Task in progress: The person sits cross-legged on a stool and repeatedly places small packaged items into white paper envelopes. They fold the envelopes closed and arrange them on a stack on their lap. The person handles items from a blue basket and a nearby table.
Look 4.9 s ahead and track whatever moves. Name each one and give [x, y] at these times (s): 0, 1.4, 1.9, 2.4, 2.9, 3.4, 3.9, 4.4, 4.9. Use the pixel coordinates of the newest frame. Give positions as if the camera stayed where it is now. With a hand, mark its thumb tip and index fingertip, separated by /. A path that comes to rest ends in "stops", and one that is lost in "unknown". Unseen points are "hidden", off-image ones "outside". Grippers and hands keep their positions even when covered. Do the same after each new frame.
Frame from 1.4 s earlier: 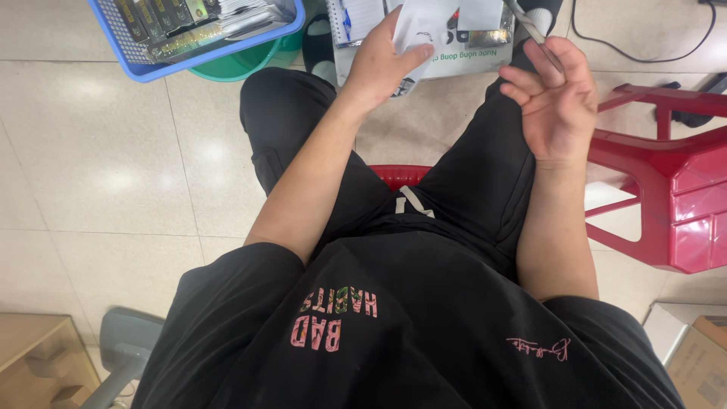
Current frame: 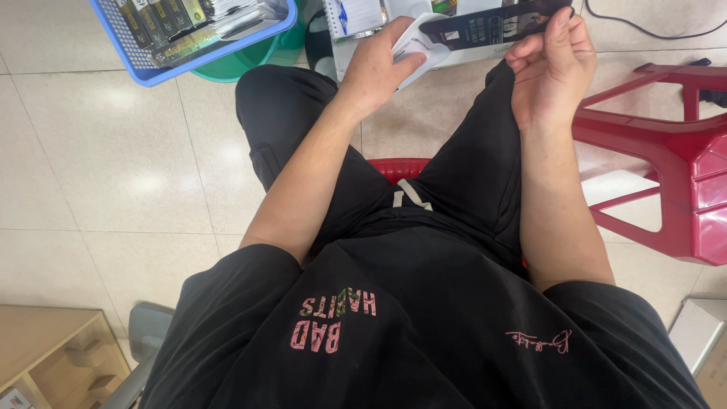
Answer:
white paper envelope: [416, 48] [429, 38] [422, 28] [429, 56] [432, 54] [435, 55] [426, 50] [423, 70] [422, 66]
translucent printed sleeve: [420, 48] [403, 90] [436, 71] [525, 16] [526, 14] [516, 19] [512, 25] [491, 31] hidden
black screen protector: [495, 26] [406, 88] [436, 71] [525, 16] [526, 14] [516, 19] [512, 25] [491, 31] hidden
left hand: [424, 61]/[426, 35] [430, 65]/[429, 36] [425, 36]/[431, 36] [435, 67]/[426, 67] [439, 63]/[430, 65] [440, 66]/[433, 63] [434, 49]/[432, 54] [444, 64]/[442, 63] [429, 34]/[429, 33]
right hand: [566, 15]/[553, 42] [422, 101]/[437, 57] [467, 58]/[476, 61] [578, 12]/outside [584, 13]/outside [574, 13]/[596, 3] [566, 11]/outside [522, 20]/[532, 12] [428, 93]/[451, 25]

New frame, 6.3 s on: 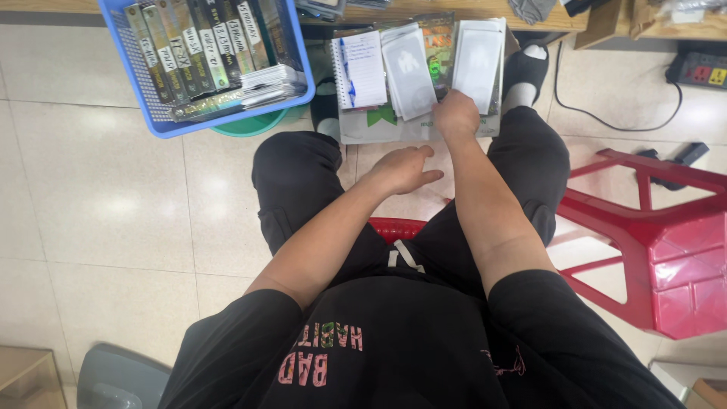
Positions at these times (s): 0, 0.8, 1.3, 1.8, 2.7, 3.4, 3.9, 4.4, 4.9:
white paper envelope: [409, 74] [417, 65] [398, 104] [392, 160] [434, 219] [409, 202] [400, 211] [364, 194] [351, 193]
translucent printed sleeve: hidden hidden hidden [383, 132] [493, 201] [435, 268] [444, 272] [403, 250] [394, 258]
black screen protector: hidden hidden hidden [383, 132] [493, 201] [437, 266] [485, 268] [543, 271] [454, 300]
left hand: [443, 179]/[433, 160] [428, 113]/[407, 105] [408, 102]/[423, 89] [405, 188]/[416, 171] [434, 266]/[438, 246] [435, 287]/[458, 265] [419, 302]/[440, 276] [392, 256]/[398, 240] [380, 269]/[390, 247]
right hand: [435, 104]/[447, 107] [447, 99]/[451, 95] [433, 159]/[437, 160] [425, 218]/[430, 210] [536, 194]/[544, 202] [470, 232]/[471, 232] unknown

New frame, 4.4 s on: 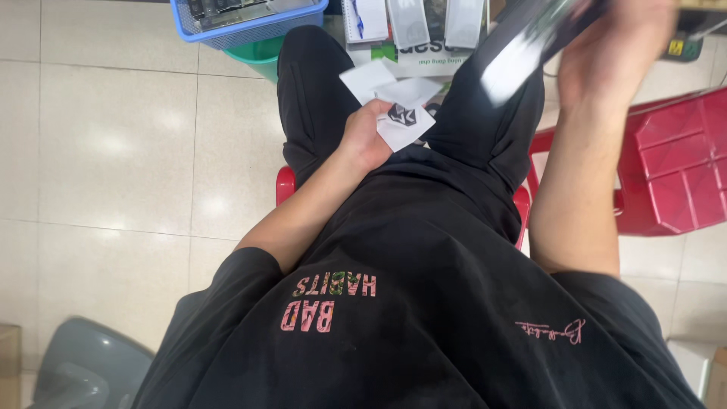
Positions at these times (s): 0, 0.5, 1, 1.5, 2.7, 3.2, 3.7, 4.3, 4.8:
white paper envelope: [369, 83] [355, 70] [368, 87] [380, 85] [325, 47] [301, 35] [343, 42] [346, 43] [357, 51]
translucent printed sleeve: [404, 111] [398, 101] [400, 101] [434, 140] [402, 33] [397, 20] hidden hidden [418, 124]
black screen protector: [528, 48] [453, 129] [461, 88] [419, 103] [372, 58] [351, 43] [390, 40] [396, 62] [418, 57]
left hand: [395, 114]/[401, 105] [385, 108]/[393, 95] [394, 128]/[407, 110] [387, 105]/[426, 102] [343, 58]/[381, 53] [323, 51]/[370, 30] [361, 71]/[398, 49] [363, 76]/[378, 63] [388, 73]/[412, 58]
right hand: outside/[573, 20] [459, 85]/[456, 86] [483, 45]/[483, 51] [445, 53]/[442, 65] [375, 173]/[365, 101] [365, 178]/[357, 99] [373, 148]/[368, 57] [386, 141]/[391, 57] [418, 91]/[428, 67]

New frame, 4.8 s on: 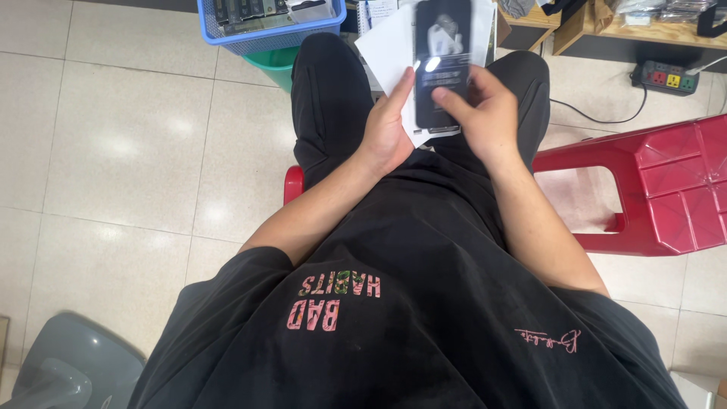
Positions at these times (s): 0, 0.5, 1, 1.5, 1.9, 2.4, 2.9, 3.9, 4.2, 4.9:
white paper envelope: [384, 55] [374, 52] [393, 48] outside outside outside [421, 13] [401, 23] [407, 23] [409, 18]
translucent printed sleeve: [437, 127] [427, 40] [428, 32] outside outside [470, 2] [460, 17] [445, 37] [454, 37] [450, 42]
black screen protector: [442, 64] [412, 68] [416, 75] outside [430, 11] [455, 38] [461, 61] outside outside outside
left hand: [413, 76]/[436, 65] [396, 71]/[428, 69] [384, 68]/[425, 63] outside [437, 7]/outside [452, 22]/[451, 23] [444, 29]/[441, 28] [431, 45]/[429, 27] [441, 46]/[437, 30] [440, 45]/[436, 35]
right hand: [439, 96]/[450, 74] [418, 121]/[424, 85] [408, 129]/[416, 54] [414, 68]/[421, 13] [439, 22]/outside [487, 25]/outside [502, 46]/[496, 38] outside outside outside

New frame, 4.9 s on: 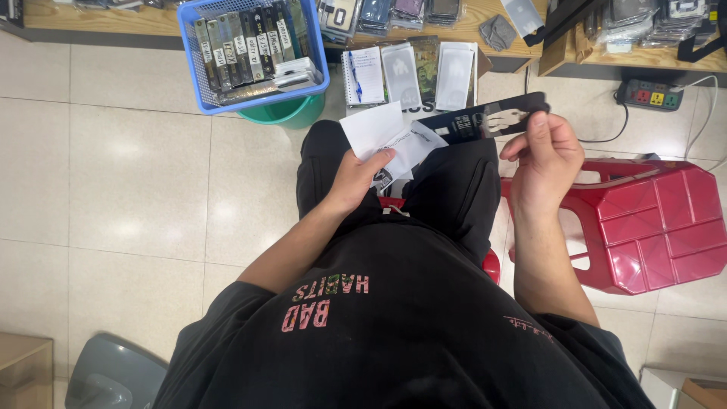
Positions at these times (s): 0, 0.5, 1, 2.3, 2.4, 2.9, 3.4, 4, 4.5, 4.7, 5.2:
white paper envelope: [373, 134] [390, 139] [397, 125] [406, 138] [407, 138] [410, 144] [413, 145] [406, 140] [406, 141] [404, 153] [404, 146]
translucent printed sleeve: [409, 153] [402, 170] [393, 172] [515, 45] [506, 47] [479, 71] [480, 67] [477, 69] [468, 78] [458, 90] [460, 89]
black screen protector: [482, 120] [450, 127] [415, 139] [515, 45] [506, 47] [479, 71] [480, 67] [477, 69] [468, 78] [458, 90] [460, 89]
left hand: [399, 160]/[398, 144] [408, 168]/[406, 156] [410, 157]/[406, 142] [407, 140]/[406, 147] [409, 142]/[410, 145] [411, 145]/[412, 145] [415, 151]/[414, 150] [410, 144]/[409, 145] [410, 137]/[412, 140] [408, 134]/[411, 139] [407, 131]/[413, 132]
right hand: [544, 120]/[531, 126] [500, 114]/[495, 123] [440, 138]/[445, 134] [552, 58]/[558, 60] [546, 58]/[551, 62] [525, 69]/[526, 70] [526, 66]/[527, 66] [523, 70]/[525, 69] [513, 74]/[513, 69] [500, 83]/[501, 78] [496, 84]/[499, 81]

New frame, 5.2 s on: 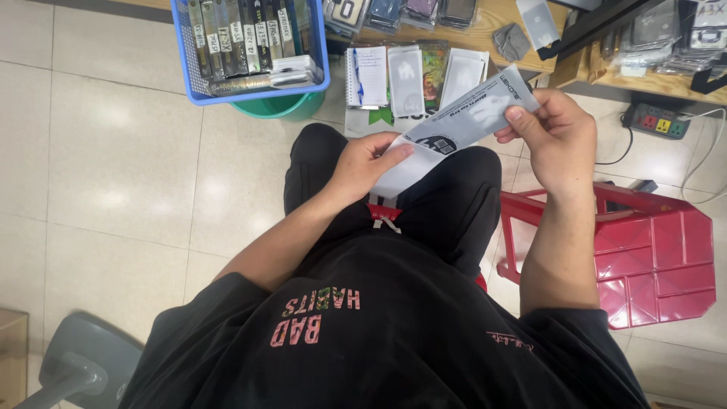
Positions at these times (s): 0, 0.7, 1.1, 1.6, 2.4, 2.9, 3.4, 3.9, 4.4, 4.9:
white paper envelope: [406, 166] [409, 167] [400, 165] [413, 126] [468, 87] stops
translucent printed sleeve: [471, 116] [473, 130] [426, 139] hidden hidden hidden hidden hidden hidden hidden
white paper envelope: [406, 81] [406, 81] [406, 81] [406, 81] [403, 46] [414, 60] [398, 80] [377, 166] [381, 202] [377, 200]
screen protector in translucent sleeve: hidden hidden hidden hidden hidden hidden hidden [392, 115] [415, 150] [494, 153]
left hand: [411, 155]/[416, 155] [419, 156]/[424, 153] [419, 146]/[424, 140] [390, 128]/[379, 101] [363, 136]/[348, 132] [362, 137]/[349, 134] [360, 136]/[345, 134] [398, 139]/[399, 146] [417, 174]/[413, 169] [407, 177]/[409, 176]
right hand: [512, 115]/[515, 113] [503, 127]/[505, 126] [430, 162]/[432, 151] [430, 138]/[428, 135] [404, 99]/[433, 94] [419, 107]/[437, 104] [421, 105]/[427, 108] [408, 167]/[412, 166] [417, 152]/[425, 146] [534, 133]/[533, 132]

